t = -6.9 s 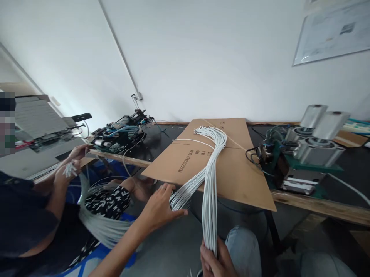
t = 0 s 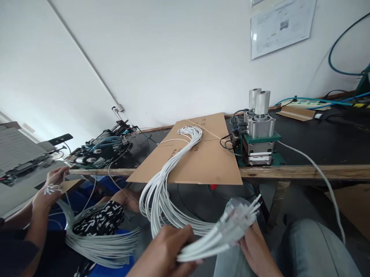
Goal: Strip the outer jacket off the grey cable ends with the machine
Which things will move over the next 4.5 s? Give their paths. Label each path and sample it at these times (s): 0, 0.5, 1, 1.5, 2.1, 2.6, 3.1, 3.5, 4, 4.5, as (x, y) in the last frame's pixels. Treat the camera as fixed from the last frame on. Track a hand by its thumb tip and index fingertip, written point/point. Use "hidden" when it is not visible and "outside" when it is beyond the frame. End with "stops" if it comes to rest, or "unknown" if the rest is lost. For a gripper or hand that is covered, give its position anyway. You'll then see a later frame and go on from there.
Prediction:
bundle of grey cables: (158, 196) (165, 189) (169, 175) (175, 173) (176, 158) (180, 158) (182, 157) stops
single grey cable: hidden hidden hidden (249, 220) (255, 203) (256, 202) (259, 199) (260, 203) (253, 192) (252, 194)
left hand: (197, 252)/(191, 256) (238, 232)/(236, 218) (243, 222)/(238, 220) (252, 192)/(249, 203) (254, 180)/(249, 188) (247, 176)/(244, 179) (248, 174)/(245, 180) (249, 179)/(245, 180) (252, 170)/(251, 178) (251, 165)/(248, 178)
right hand: (237, 213)/(233, 221) (249, 226)/(238, 213) (252, 209)/(241, 211) (250, 201)/(248, 218) (253, 186)/(247, 203) (251, 183)/(247, 193) (253, 181)/(251, 192) (256, 186)/(252, 194) (251, 174)/(253, 195) (249, 176)/(248, 195)

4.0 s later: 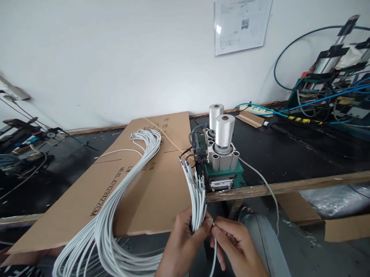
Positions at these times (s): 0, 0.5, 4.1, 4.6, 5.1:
single grey cable: (215, 254) (214, 252) hidden hidden (209, 259)

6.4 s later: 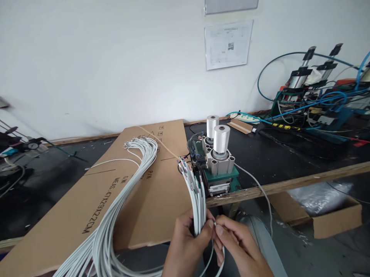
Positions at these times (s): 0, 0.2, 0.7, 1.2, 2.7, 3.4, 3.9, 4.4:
single grey cable: (210, 256) (212, 262) (210, 266) (210, 265) hidden hidden hidden (211, 255)
single grey cable: (223, 262) (224, 266) (220, 276) (222, 269) (214, 226) (214, 224) (220, 254) (221, 256)
left hand: (218, 220)/(213, 226) (217, 222)/(213, 229) (219, 225)/(215, 231) (219, 228)/(216, 237) (213, 220)/(212, 228) (217, 218)/(214, 225) (219, 219)/(214, 225) (221, 218)/(217, 222)
right hand: (217, 225)/(217, 245) (218, 227)/(219, 249) (219, 229)/(222, 251) (219, 233)/(216, 250) (216, 227)/(209, 242) (217, 224)/(212, 241) (217, 228)/(210, 238) (216, 230)/(213, 247)

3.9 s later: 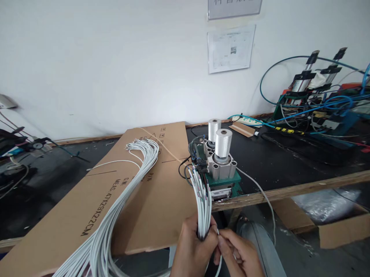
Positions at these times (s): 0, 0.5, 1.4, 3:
single grey cable: (220, 262) (221, 265) (218, 265) (221, 270)
right hand: (217, 235)/(210, 245) (216, 237)/(213, 254) (215, 235)/(208, 246) (219, 237)/(214, 248)

